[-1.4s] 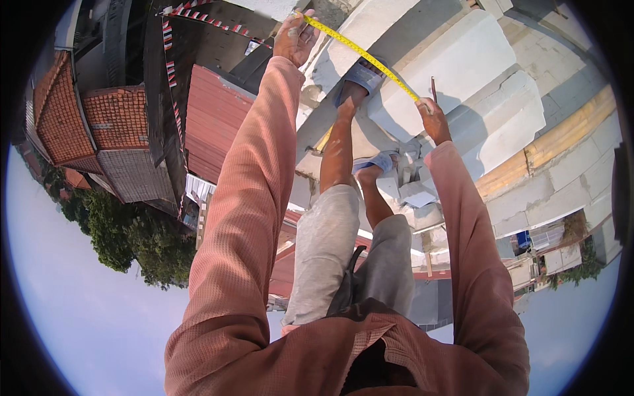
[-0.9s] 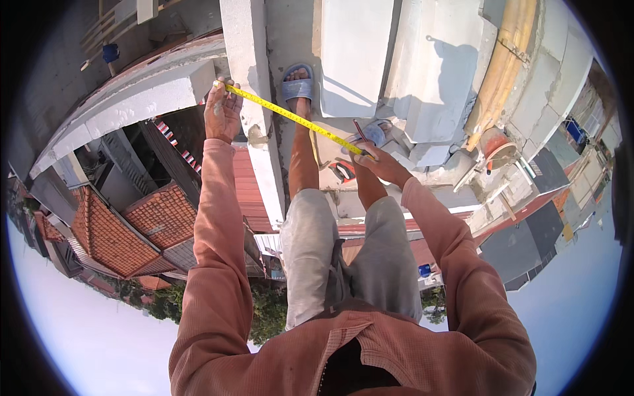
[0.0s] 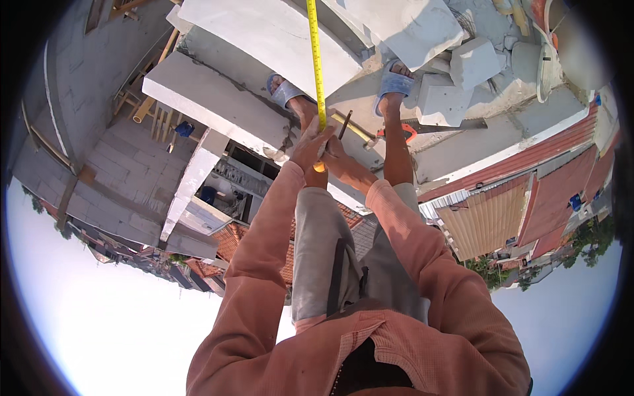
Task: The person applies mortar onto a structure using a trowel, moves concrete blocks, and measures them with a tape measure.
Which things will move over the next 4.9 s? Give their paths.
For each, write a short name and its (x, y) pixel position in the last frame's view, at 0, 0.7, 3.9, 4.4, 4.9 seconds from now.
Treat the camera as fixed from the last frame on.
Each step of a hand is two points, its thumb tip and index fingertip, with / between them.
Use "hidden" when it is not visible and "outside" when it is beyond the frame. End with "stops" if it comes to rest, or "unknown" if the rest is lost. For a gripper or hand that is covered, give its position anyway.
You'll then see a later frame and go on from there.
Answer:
yellow tape measure: (320, 99) (297, 88) (343, 100) (367, 84) (379, 90)
dark red pencil: (345, 125) (196, 118) (353, 96) hidden hidden
left hand: (325, 120)/(327, 117) (259, 120)/(252, 126) (333, 96)/(336, 94) (358, 78)/(359, 77) (377, 81)/(382, 77)
right hand: (317, 153)/(323, 139) (359, 64)/(347, 66) unknown

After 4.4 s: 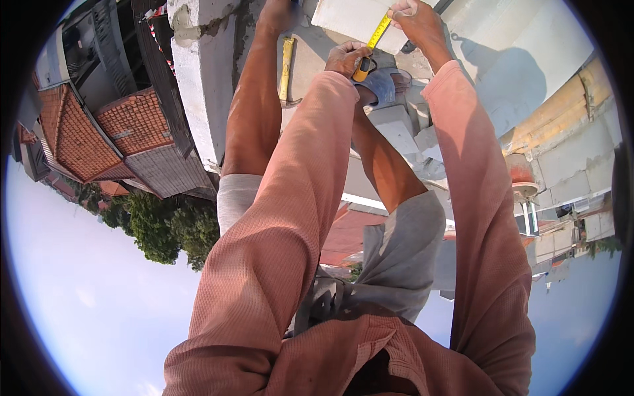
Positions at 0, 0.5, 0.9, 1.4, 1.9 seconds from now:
yellow tape measure: (368, 61) (384, 85) (382, 92) (362, 95) (372, 153)
left hand: (370, 49)/(369, 48) (387, 74)/(388, 74) (368, 111)/(370, 109) (347, 99)/(347, 101) (365, 121)/(350, 104)

